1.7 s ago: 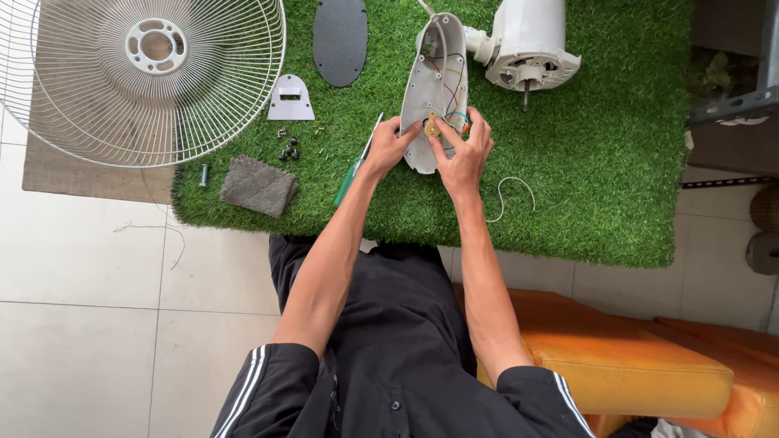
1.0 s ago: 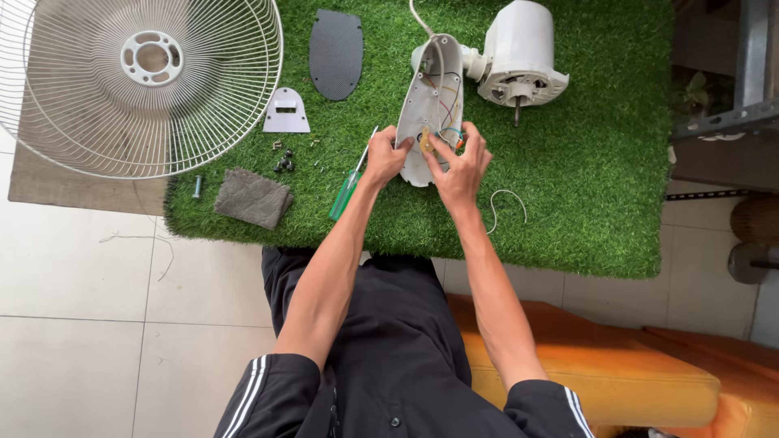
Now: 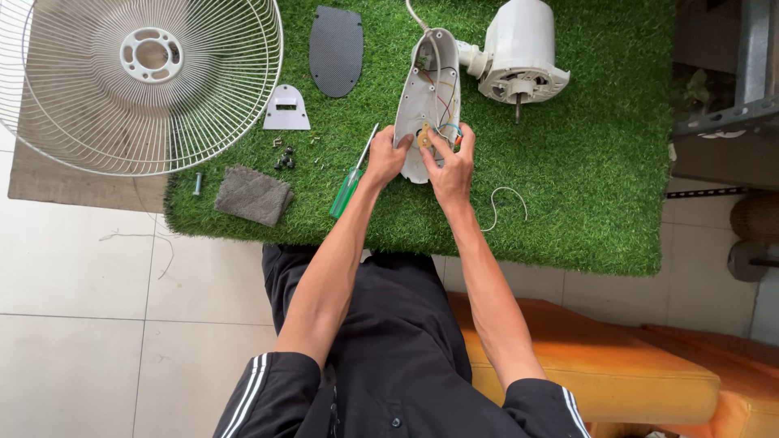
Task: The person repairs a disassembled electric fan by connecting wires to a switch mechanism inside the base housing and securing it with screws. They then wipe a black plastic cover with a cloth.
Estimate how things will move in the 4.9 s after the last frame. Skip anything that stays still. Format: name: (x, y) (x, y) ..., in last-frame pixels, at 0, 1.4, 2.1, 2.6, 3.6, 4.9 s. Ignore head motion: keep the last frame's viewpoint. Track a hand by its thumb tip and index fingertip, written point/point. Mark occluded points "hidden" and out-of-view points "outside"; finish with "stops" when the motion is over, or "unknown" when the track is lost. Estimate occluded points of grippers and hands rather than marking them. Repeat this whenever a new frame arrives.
white fan base housing: (428, 100) (444, 105) (437, 103) stops
green-handled screwdriver: (353, 174) (353, 174) (353, 174) (353, 174) (356, 178) (460, 195)
left hand: (411, 137)/(411, 132) (416, 155)/(420, 117) (418, 148)/(410, 121) (398, 153)/(392, 133) (320, 167)/(324, 163) (410, 129)/(421, 123)
right hand: (420, 151)/(429, 130) (429, 154)/(441, 136) (427, 152)/(437, 132) (426, 153)/(439, 132) (343, 193)/(351, 172) (453, 207)/(460, 196)

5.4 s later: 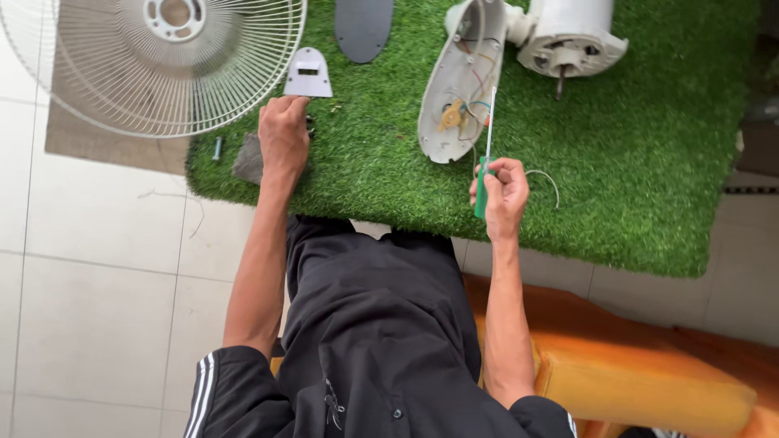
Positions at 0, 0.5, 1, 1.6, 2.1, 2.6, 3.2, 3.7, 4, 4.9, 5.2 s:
green-handled screwdriver: (486, 159) (471, 161) (464, 189) (448, 187) (452, 189) (460, 192) (464, 181) (461, 166) (461, 160) (451, 121) (452, 120)
small screw: hidden hidden hidden (435, 116) (437, 121) (455, 128) hidden hidden hidden hidden hidden
left hand: (300, 109)/(306, 101) (329, 109)/(326, 115) (389, 111)/(394, 103) (425, 112)/(436, 108) (428, 118)/(438, 114) (443, 125)/(450, 114) (447, 118)/(443, 111) (445, 116)/(440, 110) (445, 116)/(441, 112) (433, 126)/(424, 90) (434, 130)/(436, 101)
right hand: (487, 172)/(491, 165) (477, 177)/(479, 171) (469, 202)/(477, 178) (456, 210)/(458, 183) (458, 211)/(458, 185) (463, 211)/(467, 189) (466, 199)/(469, 177) (467, 182)/(468, 162) (468, 176)/(471, 156) (472, 148)/(473, 137) (482, 145)/(478, 123)

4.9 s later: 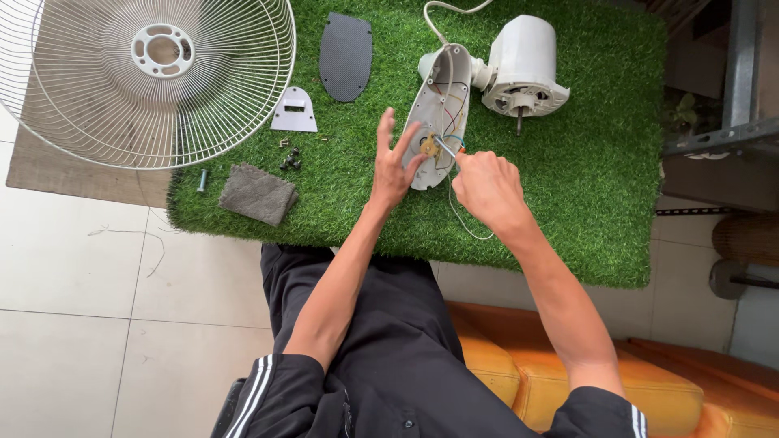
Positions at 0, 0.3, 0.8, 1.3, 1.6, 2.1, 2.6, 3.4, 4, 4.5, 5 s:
white fan base housing: (438, 116) (436, 114) (437, 117) (433, 117) (433, 118) (429, 122) (427, 119) (438, 131) (424, 130) (423, 124) (422, 118)
yellowish switch mechanism: (430, 146) (428, 145) (426, 146) (422, 141) (424, 141) (424, 144) (421, 146) (430, 162) (422, 157) (420, 154) (417, 149)
green-handled screwdriver: (453, 153) (454, 154) (454, 159) (452, 150) (454, 148) (461, 138) (458, 146) (454, 189) (446, 178) (441, 174) (434, 166)
left hand: (424, 157)/(417, 126) (424, 160)/(427, 135) (432, 156)/(425, 138) (427, 151)/(418, 136) (426, 152)/(417, 139) (422, 151)/(418, 138) (421, 149)/(411, 147) (431, 168)/(423, 158) (418, 165)/(411, 155) (418, 161)/(409, 149) (415, 157)/(406, 146)
right hand: (465, 177)/(465, 167) (474, 173)/(469, 154) (467, 189)/(462, 160) (458, 162)/(468, 154) (459, 166)/(462, 146) (463, 150)/(471, 149) (472, 170)/(471, 159) (454, 200)/(463, 205) (451, 191)/(460, 182) (449, 195)/(462, 173) (428, 176)/(450, 167)

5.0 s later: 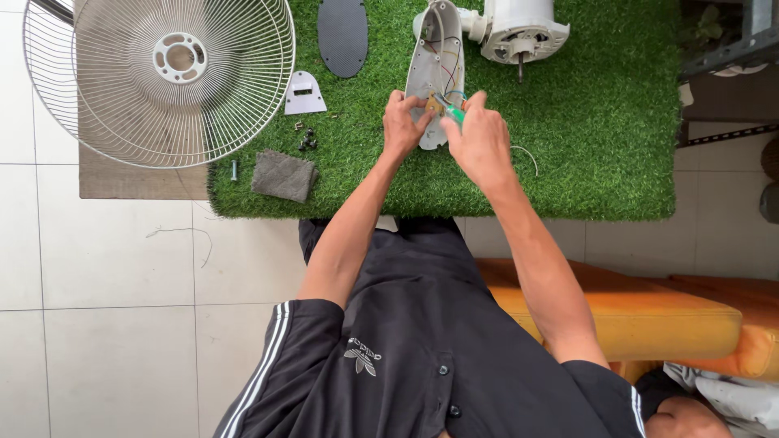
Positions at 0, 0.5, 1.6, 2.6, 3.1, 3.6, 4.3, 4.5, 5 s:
green-handled screwdriver: (450, 111) (449, 105) (457, 133) (456, 122) (459, 123) (462, 125) (463, 122) (453, 124) (453, 114)
right hand: (446, 122)/(468, 109) (450, 113)/(463, 100) (457, 146)/(475, 148) (455, 138)/(470, 121) (459, 137)/(473, 117) (457, 126)/(477, 122) (456, 125)/(483, 114) (449, 133)/(462, 117) (451, 120)/(467, 102)

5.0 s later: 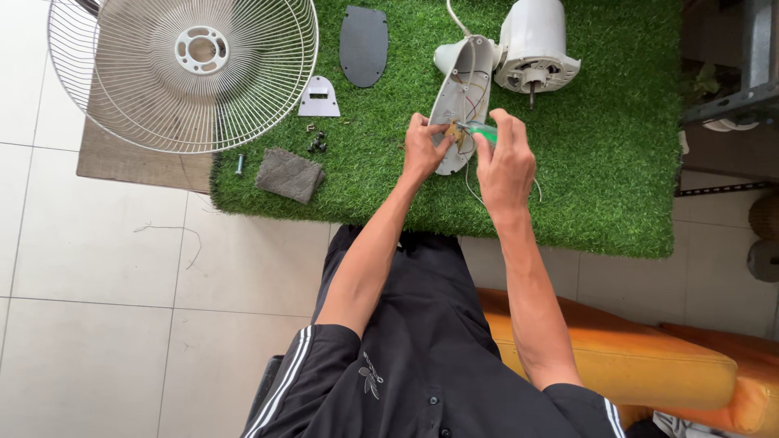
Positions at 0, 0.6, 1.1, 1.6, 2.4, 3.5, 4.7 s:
green-handled screwdriver: (480, 130) (483, 140) (484, 147) (498, 147) (471, 143) (476, 142) (518, 196)
left hand: (453, 139)/(446, 125) (451, 141)/(445, 126) (451, 145)/(445, 130) (448, 145)/(442, 130) (449, 148)/(447, 130) (451, 149)/(446, 130) (440, 170)/(434, 173)
right hand: (476, 136)/(495, 119) (479, 146)/(498, 142) (484, 161)/(500, 147) (498, 147)/(513, 156) (472, 161)/(484, 157) (472, 154)/(485, 148) (526, 209)/(530, 204)

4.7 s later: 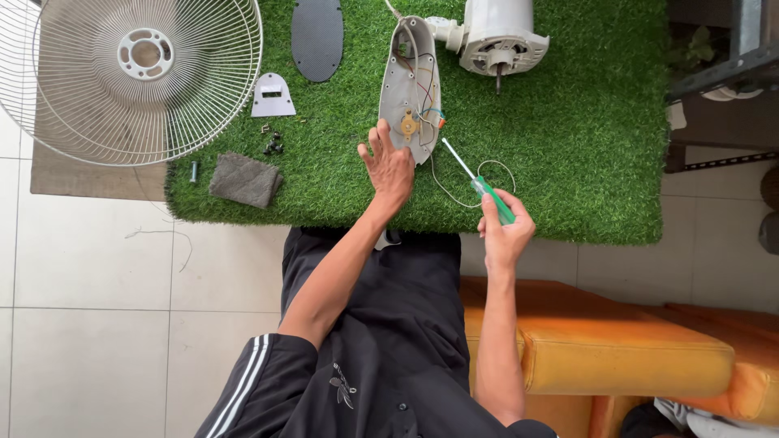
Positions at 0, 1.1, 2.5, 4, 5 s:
green-handled screwdriver: (478, 183) (435, 190) (437, 205) (453, 202) (457, 201)
small screw: hidden (393, 139) (403, 158) (422, 154) (427, 151)
left hand: (405, 158)/(399, 162) (386, 137)/(391, 131) (395, 158)/(405, 156) (411, 156)/(410, 153) (379, 139)/(381, 130)
right hand: (486, 196)/(492, 190) (444, 209)/(450, 199) (443, 220)/(454, 213) (457, 220)/(465, 211) (460, 218)/(468, 210)

